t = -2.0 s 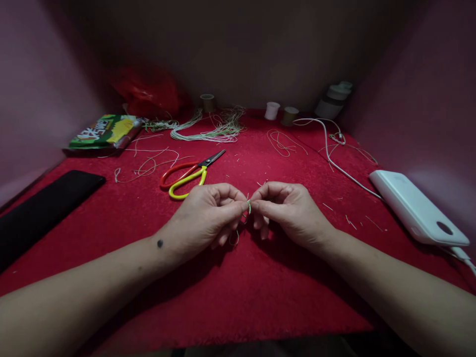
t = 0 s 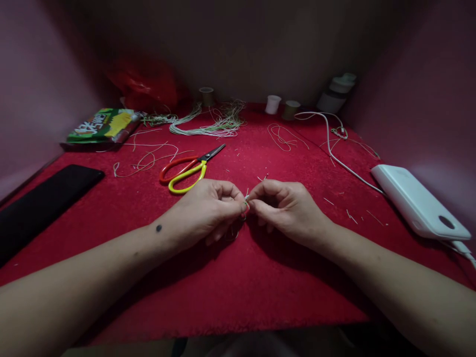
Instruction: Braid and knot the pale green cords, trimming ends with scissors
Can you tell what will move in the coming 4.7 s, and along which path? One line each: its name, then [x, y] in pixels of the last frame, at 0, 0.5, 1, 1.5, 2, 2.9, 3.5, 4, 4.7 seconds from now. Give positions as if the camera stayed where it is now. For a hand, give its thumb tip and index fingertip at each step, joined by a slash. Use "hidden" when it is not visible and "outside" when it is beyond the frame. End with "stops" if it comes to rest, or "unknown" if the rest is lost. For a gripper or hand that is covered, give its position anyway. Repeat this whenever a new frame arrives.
left hand: [247, 208]/[243, 213] [249, 204]/[245, 212] [249, 202]/[246, 206] [250, 203]/[248, 205] [251, 196]/[243, 205] [252, 196]/[247, 208] [252, 198]/[248, 209] [253, 197]/[244, 209] [254, 201]/[249, 206]
right hand: [252, 204]/[249, 208] [248, 202]/[251, 205] [248, 199]/[251, 202] [250, 199]/[251, 201] [246, 199]/[249, 191] [251, 194]/[252, 197] [253, 188]/[256, 194] [250, 190]/[248, 188] [250, 192]/[255, 202]

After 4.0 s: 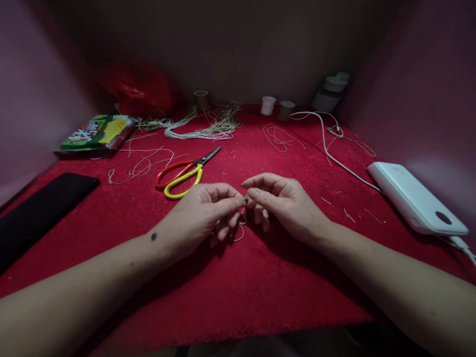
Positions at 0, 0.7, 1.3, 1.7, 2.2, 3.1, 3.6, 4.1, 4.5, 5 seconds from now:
small braided pale green cord piece: [244, 208] [242, 212] [252, 205] [256, 195] [255, 195] [258, 198] [257, 201] [255, 204] [257, 208] [260, 209]
left hand: [249, 200]/[241, 212] [250, 204]/[245, 209] [250, 195]/[256, 194] [254, 206]/[252, 212] [252, 189]/[254, 200] [263, 203]/[253, 217] [261, 208]/[257, 208] [259, 194]/[249, 204] [262, 198]/[255, 207] [263, 200]/[257, 208]
right hand: [246, 193]/[245, 191] [246, 194]/[251, 205] [259, 175]/[264, 183] [259, 172]/[262, 184] [260, 172]/[255, 183] [253, 184]/[262, 193] [259, 178]/[258, 194] [254, 183]/[255, 189] [255, 182]/[262, 195] [258, 185]/[265, 195]

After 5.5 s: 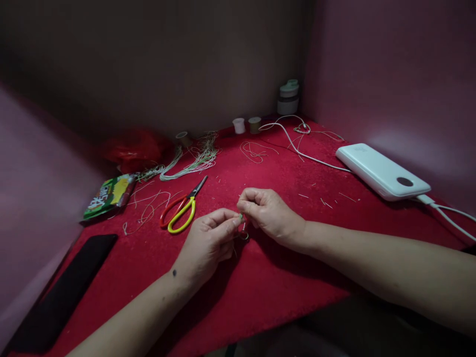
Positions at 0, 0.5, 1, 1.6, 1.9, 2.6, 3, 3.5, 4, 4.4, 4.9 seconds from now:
small braided pale green cord piece: [243, 224] [243, 223] [223, 211] [230, 216] [234, 214] [237, 213] [232, 221] [240, 213] [240, 212] [236, 217] [235, 219]
left hand: [243, 219]/[240, 226] [242, 218]/[241, 225] [223, 205]/[224, 206] [233, 221]/[234, 232] [206, 207]/[202, 216] [207, 207]/[206, 214] [243, 226]/[250, 230] [253, 241]/[249, 254] [254, 239]/[249, 254] [227, 214]/[227, 208] [226, 209]/[227, 216]
right hand: [237, 206]/[245, 214] [236, 205]/[244, 214] [229, 230]/[221, 225] [230, 213]/[234, 218] [231, 212]/[239, 216] [232, 208]/[239, 212] [228, 213]/[224, 209] [234, 196]/[233, 200] [237, 190]/[238, 192] [235, 192]/[236, 195] [231, 206]/[234, 210]

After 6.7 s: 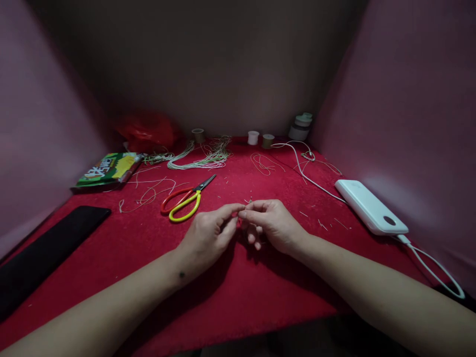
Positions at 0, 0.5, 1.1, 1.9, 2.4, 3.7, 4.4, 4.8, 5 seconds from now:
small braided pale green cord piece: [246, 218] [244, 218] [242, 221] [240, 221] [241, 219] [237, 217] [235, 219] [237, 221] [237, 223]
left hand: [236, 220]/[246, 210] [233, 218]/[239, 210] [216, 197]/[216, 194] [225, 202]/[228, 199] [228, 209]/[228, 212] [229, 213]/[228, 215] [237, 216]/[235, 220] [236, 219]/[239, 218] [239, 220]/[241, 216]
right hand: [238, 213]/[242, 221] [240, 209]/[247, 226] [240, 208]/[247, 221] [239, 212]/[239, 221] [239, 211]/[244, 220] [237, 213]/[242, 227] [235, 218]/[240, 231] stops

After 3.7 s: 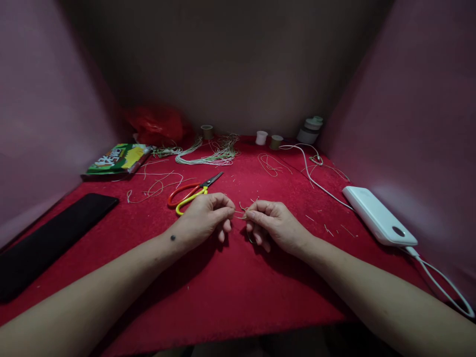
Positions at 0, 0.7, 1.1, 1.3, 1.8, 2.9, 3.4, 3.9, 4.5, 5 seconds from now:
left hand: [237, 211]/[235, 213] [245, 215]/[243, 219] [243, 218]/[246, 217] [247, 219]/[249, 215] [253, 217]/[253, 219] [252, 208]/[251, 206] [248, 214]/[240, 223] [245, 212]/[241, 207] [243, 215]/[246, 218] [245, 214]/[246, 214]
right hand: [245, 212]/[249, 226] [243, 217]/[247, 230] [243, 219]/[247, 231] [242, 219]/[247, 231] [251, 230]/[248, 236] [245, 229]/[246, 237] [245, 225]/[247, 235] [248, 219]/[245, 227] [250, 216]/[249, 222] [245, 215]/[246, 224]

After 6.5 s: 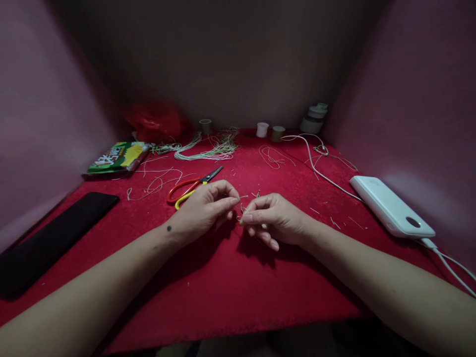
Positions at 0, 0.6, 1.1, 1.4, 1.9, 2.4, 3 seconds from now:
small braided pale green cord piece: [243, 213] [245, 208] [245, 209] [245, 209] [245, 211] [246, 208] [248, 203]
left hand: [241, 200]/[237, 202] [239, 204]/[235, 204] [241, 209]/[236, 211] [240, 210]/[237, 213] [243, 212]/[240, 215] [240, 210]/[245, 212] [240, 208]/[245, 212]
right hand: [243, 221]/[249, 226] [251, 207]/[252, 213] [251, 208]/[250, 213] [250, 207]/[250, 213] [248, 210]/[252, 218] [245, 207]/[249, 215] [248, 201]/[252, 208]

